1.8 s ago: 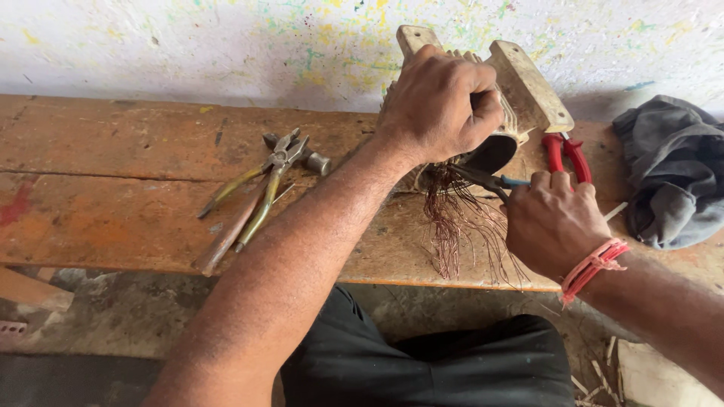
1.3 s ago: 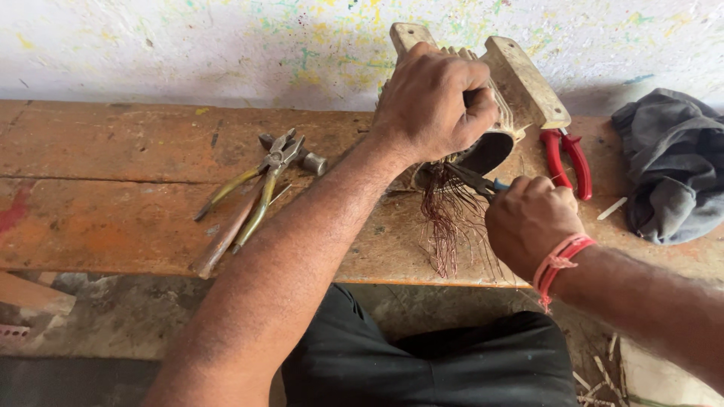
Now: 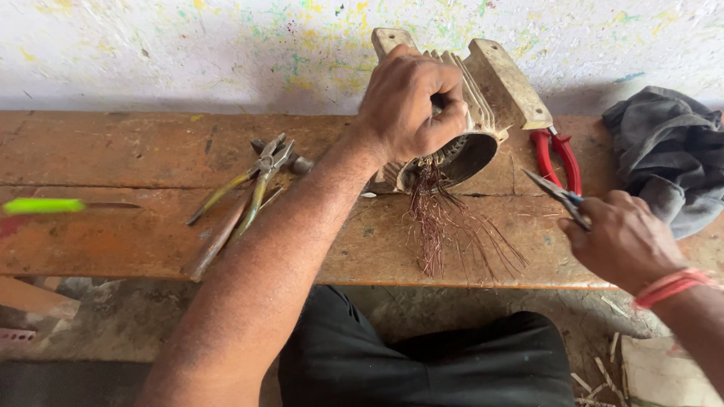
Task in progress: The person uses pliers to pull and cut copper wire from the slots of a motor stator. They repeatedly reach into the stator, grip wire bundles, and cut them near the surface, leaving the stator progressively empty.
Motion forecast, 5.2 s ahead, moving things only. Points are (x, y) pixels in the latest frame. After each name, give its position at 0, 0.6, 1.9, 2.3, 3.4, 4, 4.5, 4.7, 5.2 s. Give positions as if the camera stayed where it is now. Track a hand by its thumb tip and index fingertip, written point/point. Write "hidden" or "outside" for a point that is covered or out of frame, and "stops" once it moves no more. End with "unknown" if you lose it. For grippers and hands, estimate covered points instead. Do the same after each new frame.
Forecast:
blue-handled long-nose pliers: (568, 201) (548, 190) stops
beige finned motor stator housing: (462, 107) (450, 111) (434, 105) (434, 107) (435, 108) (434, 109) (439, 108) stops
loose tangle of copper wire: (481, 232) (481, 232) (448, 227) (450, 228) (440, 232) (446, 233) stops
left hand: (457, 114)/(442, 118) (458, 87)/(446, 92) (428, 165)/(425, 165) (419, 171)/(429, 153) (415, 196)/(414, 177) (424, 186)/(412, 157) (428, 165)/(420, 181) (429, 167)/(418, 183) (428, 161)/(422, 174)
right hand: (562, 224)/(586, 227) (470, 164)/(490, 138) (454, 166)/(479, 144) (456, 165)/(477, 146) (458, 168)/(479, 143) stops

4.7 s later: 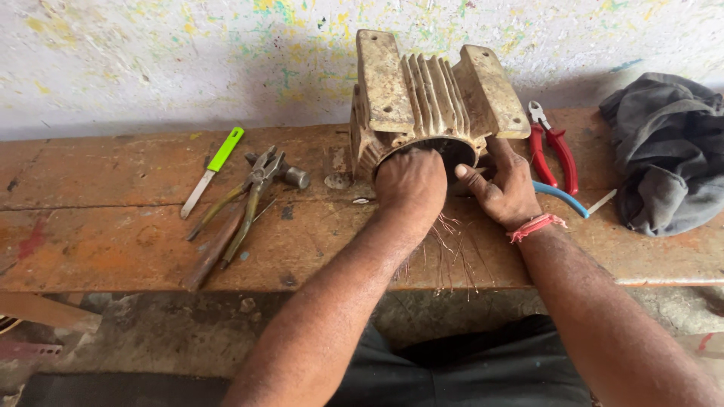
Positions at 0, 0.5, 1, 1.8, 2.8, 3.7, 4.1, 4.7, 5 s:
loose tangle of copper wire: (448, 237) (449, 236) (452, 235) (455, 235) (454, 237) (444, 227) (444, 227) (455, 223) (467, 218)
left hand: (428, 169)/(418, 186) (427, 163)/(422, 177) (426, 176)/(422, 180) (428, 173)/(431, 168) (430, 194)/(428, 195) (501, 331)/(498, 322) (486, 218)/(500, 222) (435, 188)/(425, 185) (436, 185)/(433, 180)

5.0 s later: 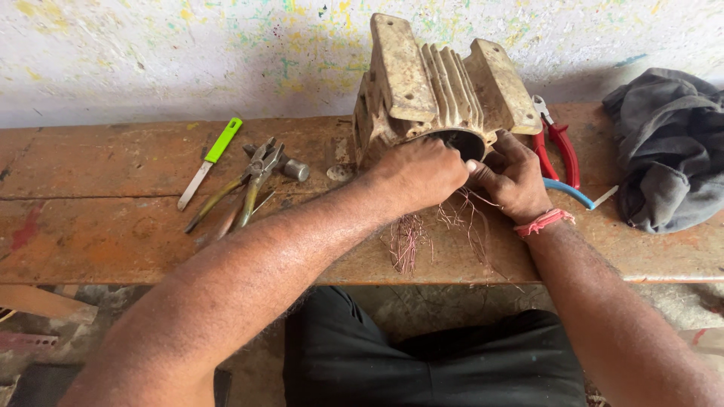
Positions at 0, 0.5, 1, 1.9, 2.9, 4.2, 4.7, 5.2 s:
loose tangle of copper wire: (466, 213) (544, 320) (510, 326) hidden hidden hidden hidden hidden
thick bundle of copper wire: (405, 233) (405, 233) (405, 233) (405, 233) (408, 216) (414, 212) stops
left hand: (436, 179)/(433, 174) (501, 290)/(492, 284) (469, 347)/(476, 337) (468, 70)/(440, 1) (451, 65)/(416, 45) (453, 60)/(424, 43) (457, 59)/(428, 53) (458, 61)/(423, 61)
right hand: (469, 165)/(476, 140) (469, 165)/(482, 137) (470, 164)/(475, 136) (470, 165)/(486, 130) (429, 162)/(436, 153) (438, 229)/(423, 208) (508, 307)/(501, 300) (606, 350)/(624, 321)

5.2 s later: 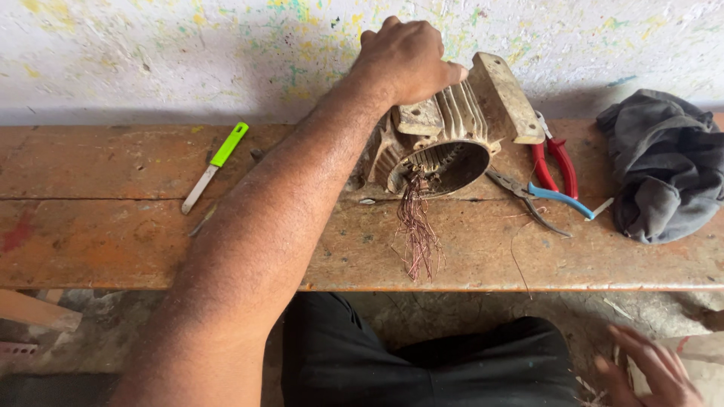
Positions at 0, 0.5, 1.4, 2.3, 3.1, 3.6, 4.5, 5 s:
blue-handled long-nose pliers: (531, 194) (531, 194) (531, 194) (531, 194) (531, 194) (531, 194) (578, 195) (482, 205)
thick bundle of copper wire: (416, 222) (417, 224) (427, 194) (429, 204) (422, 189) (414, 194) (439, 226) (439, 226)
left hand: (461, 75)/(427, 74) (459, 73)/(429, 67) (452, 77)/(425, 72) (455, 74)/(426, 64) (447, 72)/(421, 65) (447, 69)/(419, 59) (448, 67)/(422, 72) (450, 64)/(422, 70)
right hand: (598, 356)/(614, 329) (402, 206)/(423, 191) (438, 228)/(435, 195) (412, 242)/(426, 218) (443, 216)/(451, 220) (406, 237)/(427, 206) (569, 214)/(554, 205) (488, 231)/(493, 232)

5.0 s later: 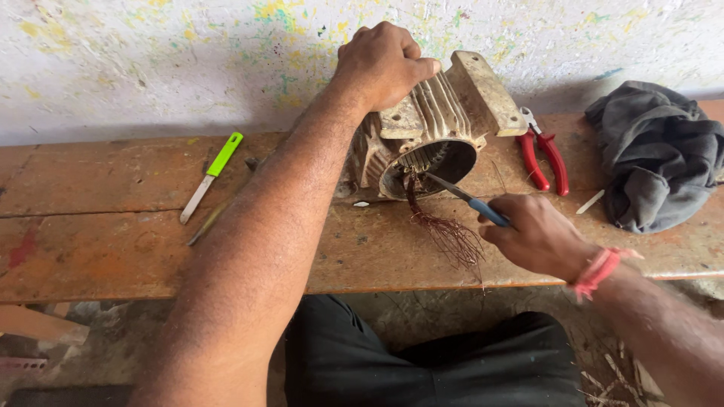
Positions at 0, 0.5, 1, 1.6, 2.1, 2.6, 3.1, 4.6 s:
blue-handled long-nose pliers: (473, 202) (458, 198) (452, 198) (450, 192) (465, 189) (459, 183) (461, 176) (475, 191)
left hand: (438, 66)/(411, 72) (442, 66)/(413, 77) (442, 65)/(413, 77) (445, 66)/(417, 69) (446, 66)/(418, 74) (447, 67)/(418, 73) (449, 68)/(422, 72) (447, 69)/(424, 58)
right hand: (484, 229)/(490, 229) (472, 220)/(484, 223) (475, 224)/(487, 232) (476, 210)/(492, 226) (484, 205)/(493, 217) (486, 194)/(506, 210) (492, 183)/(514, 201) (475, 213)/(503, 223)

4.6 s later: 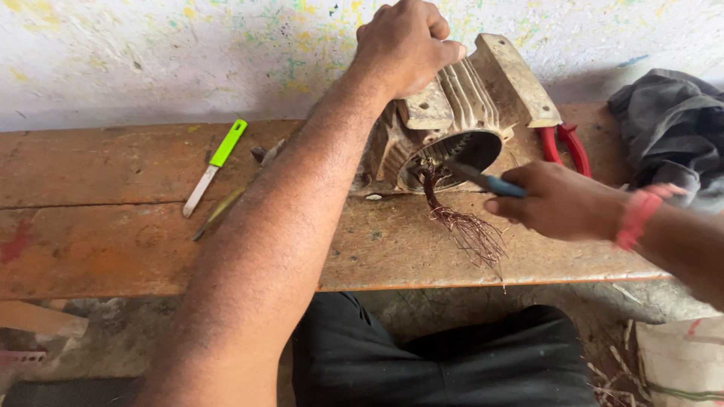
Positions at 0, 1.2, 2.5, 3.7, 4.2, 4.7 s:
blue-handled long-nose pliers: (492, 184) (511, 198) (511, 198) hidden hidden hidden
beige finned motor stator housing: (459, 106) (446, 110) stops
left hand: (463, 53)/(438, 41) (411, 160)/(412, 158) (434, 179)/(418, 167) (432, 183)/(417, 164) (432, 186)/(418, 164) (437, 203)/(421, 168)
right hand: (488, 206)/(516, 216) (390, 60)/(386, 33) (392, 60)/(389, 32) (384, 60)/(382, 34) stops

